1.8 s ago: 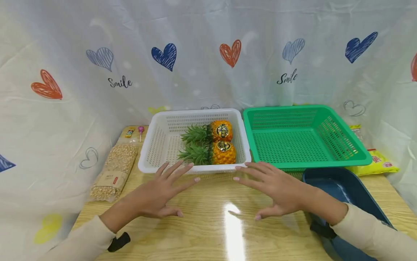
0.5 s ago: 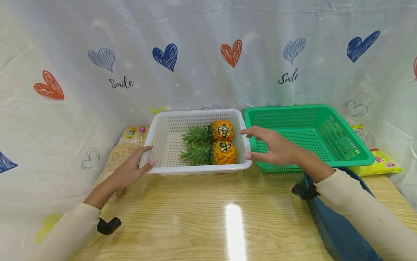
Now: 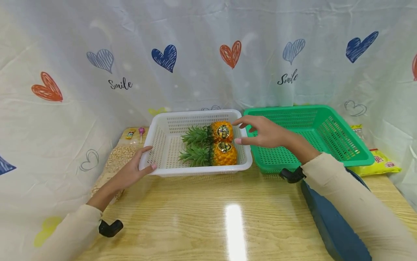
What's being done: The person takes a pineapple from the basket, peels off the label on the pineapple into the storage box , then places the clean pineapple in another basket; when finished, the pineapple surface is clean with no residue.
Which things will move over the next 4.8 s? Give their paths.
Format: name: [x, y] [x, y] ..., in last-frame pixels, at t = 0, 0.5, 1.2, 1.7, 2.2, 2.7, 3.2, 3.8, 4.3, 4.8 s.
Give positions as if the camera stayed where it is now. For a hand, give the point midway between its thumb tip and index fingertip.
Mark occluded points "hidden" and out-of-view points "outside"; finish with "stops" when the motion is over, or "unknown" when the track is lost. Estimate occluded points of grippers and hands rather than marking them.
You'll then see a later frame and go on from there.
right hand: [232, 133] [222, 126] [215, 126] [213, 130] stops

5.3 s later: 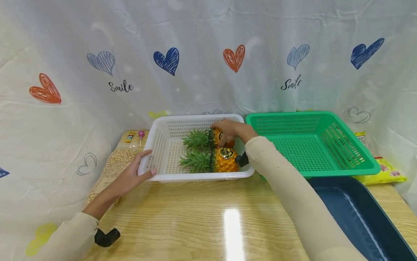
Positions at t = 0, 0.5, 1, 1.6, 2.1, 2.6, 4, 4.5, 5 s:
small pineapple: [214, 138] [216, 136] [216, 135] [221, 132] [224, 129] [229, 136] [233, 195] [236, 208] [234, 218]
round black and gold label: [221, 136] [221, 134] [223, 132] [230, 128] [237, 124] [245, 130] [256, 187] [256, 202] [253, 212]
right hand: [212, 136] [213, 136] [214, 133] [219, 130] [223, 127] [229, 134] [236, 190] [237, 204] [235, 215]

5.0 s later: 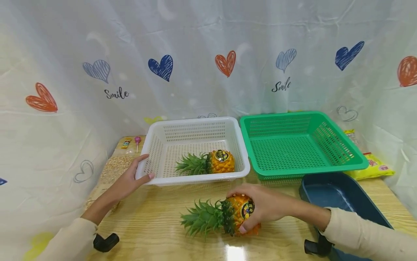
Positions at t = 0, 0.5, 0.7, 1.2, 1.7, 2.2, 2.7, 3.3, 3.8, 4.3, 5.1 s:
left hand: [149, 164] [149, 163] [146, 161] [146, 159] [194, 196] [213, 220] stops
right hand: [231, 213] [232, 217] [231, 214] [231, 213] [231, 213] [230, 213] [230, 213] [232, 208] [240, 206] stops

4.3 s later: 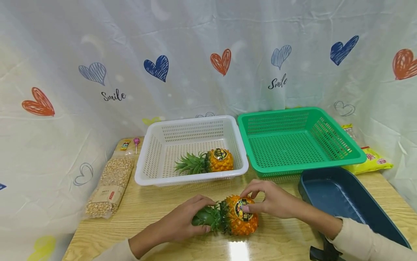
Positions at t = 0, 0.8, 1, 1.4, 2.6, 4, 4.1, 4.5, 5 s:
round black and gold label: [244, 210] [244, 210] [243, 209] [242, 209] [252, 206] [289, 199] [293, 198] [310, 197] [320, 197]
right hand: [239, 205] [240, 206] [240, 206] [240, 207] [251, 204] [292, 193] [295, 193] [311, 191] [320, 190]

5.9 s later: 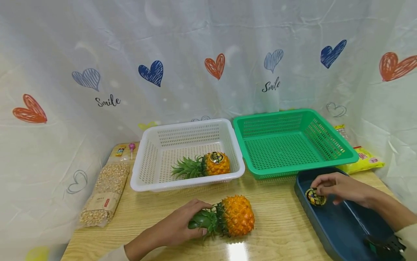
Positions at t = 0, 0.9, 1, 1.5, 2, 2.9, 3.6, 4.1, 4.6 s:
right hand: [313, 189] [308, 187] [308, 187] [313, 184] [296, 194] [248, 197] [228, 208] [224, 213] [226, 212]

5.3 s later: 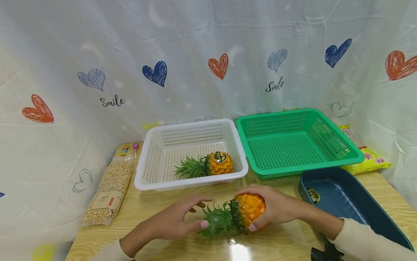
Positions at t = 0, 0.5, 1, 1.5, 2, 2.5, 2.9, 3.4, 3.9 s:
small pineapple: [239, 213] [251, 210] [268, 196] [281, 172] [286, 151] [289, 139] [290, 135] [288, 135] [283, 136]
left hand: [209, 210] [202, 195] [191, 180] [191, 181] stops
right hand: [241, 210] [253, 206] [271, 190] [285, 166] [289, 146] [291, 133] [294, 129] [292, 129] [286, 128]

